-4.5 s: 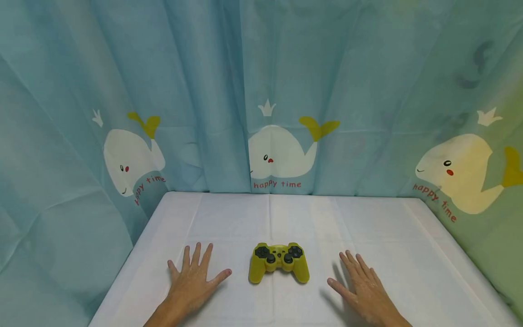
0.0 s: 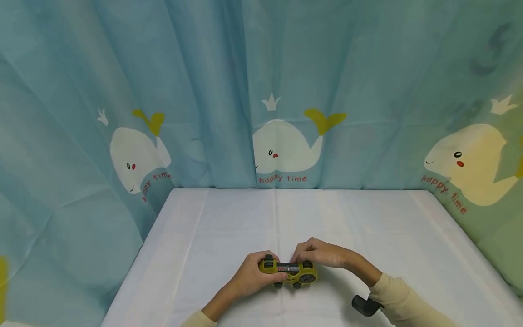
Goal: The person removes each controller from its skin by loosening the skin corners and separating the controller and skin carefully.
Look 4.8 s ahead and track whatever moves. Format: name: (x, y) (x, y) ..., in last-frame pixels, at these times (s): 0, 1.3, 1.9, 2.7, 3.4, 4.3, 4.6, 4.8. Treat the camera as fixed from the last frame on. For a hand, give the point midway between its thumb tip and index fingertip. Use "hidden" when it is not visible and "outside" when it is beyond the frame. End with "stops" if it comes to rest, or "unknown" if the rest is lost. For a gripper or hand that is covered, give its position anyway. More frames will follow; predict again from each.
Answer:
right hand: (294, 262) (291, 261) (300, 262) (302, 255) (306, 255) (297, 271) (295, 268) (296, 266)

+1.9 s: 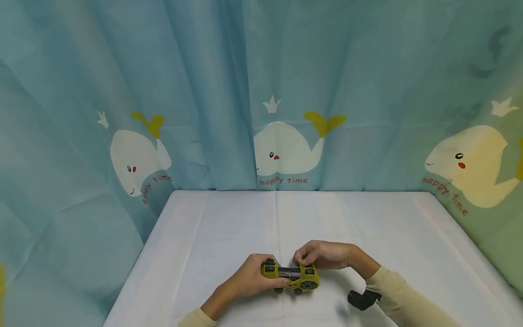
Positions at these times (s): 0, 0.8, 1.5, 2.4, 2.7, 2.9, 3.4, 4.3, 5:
right hand: (301, 265) (304, 258) (307, 257) (298, 274) (297, 271) (297, 269) (304, 267) (313, 276) (322, 282)

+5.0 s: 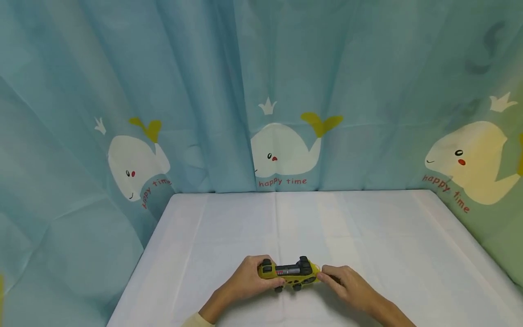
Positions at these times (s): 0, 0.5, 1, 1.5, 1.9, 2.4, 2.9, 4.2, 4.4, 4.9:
yellow silicone controller skin: (290, 279) (290, 280) (290, 280) (291, 279) (285, 278) (279, 278) (280, 278) (281, 276) (280, 274) (280, 272)
left hand: (280, 280) (281, 281) (282, 281) (284, 277) (284, 277) (278, 257) (281, 264) (267, 255) (262, 254) (262, 255)
right hand: (321, 283) (315, 277) (320, 275) (302, 264) (289, 275) (286, 274) (287, 276) (289, 273) (289, 271) (288, 268)

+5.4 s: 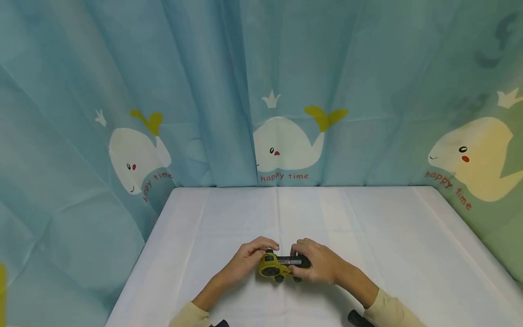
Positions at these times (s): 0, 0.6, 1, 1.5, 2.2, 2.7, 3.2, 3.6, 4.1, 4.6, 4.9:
left hand: (272, 251) (274, 265) (275, 265) (275, 262) (268, 257) (263, 262) (263, 263) (257, 267) (255, 273) (256, 276) (257, 267)

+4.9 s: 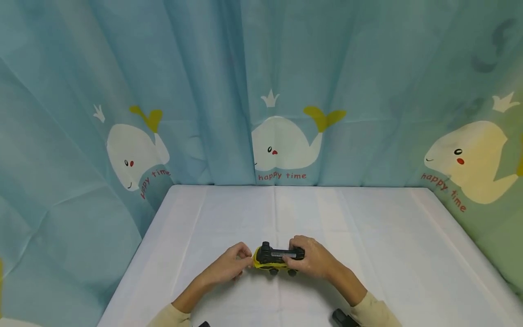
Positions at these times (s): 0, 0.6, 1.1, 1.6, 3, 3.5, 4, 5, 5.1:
yellow silicone controller skin: (275, 265) (275, 267) (276, 268) (275, 270) (277, 267) (277, 267) (277, 266) (294, 269) (294, 268)
left hand: (253, 265) (259, 255) (255, 259) (255, 262) (256, 273) (260, 262) (259, 262) (281, 264) (281, 264)

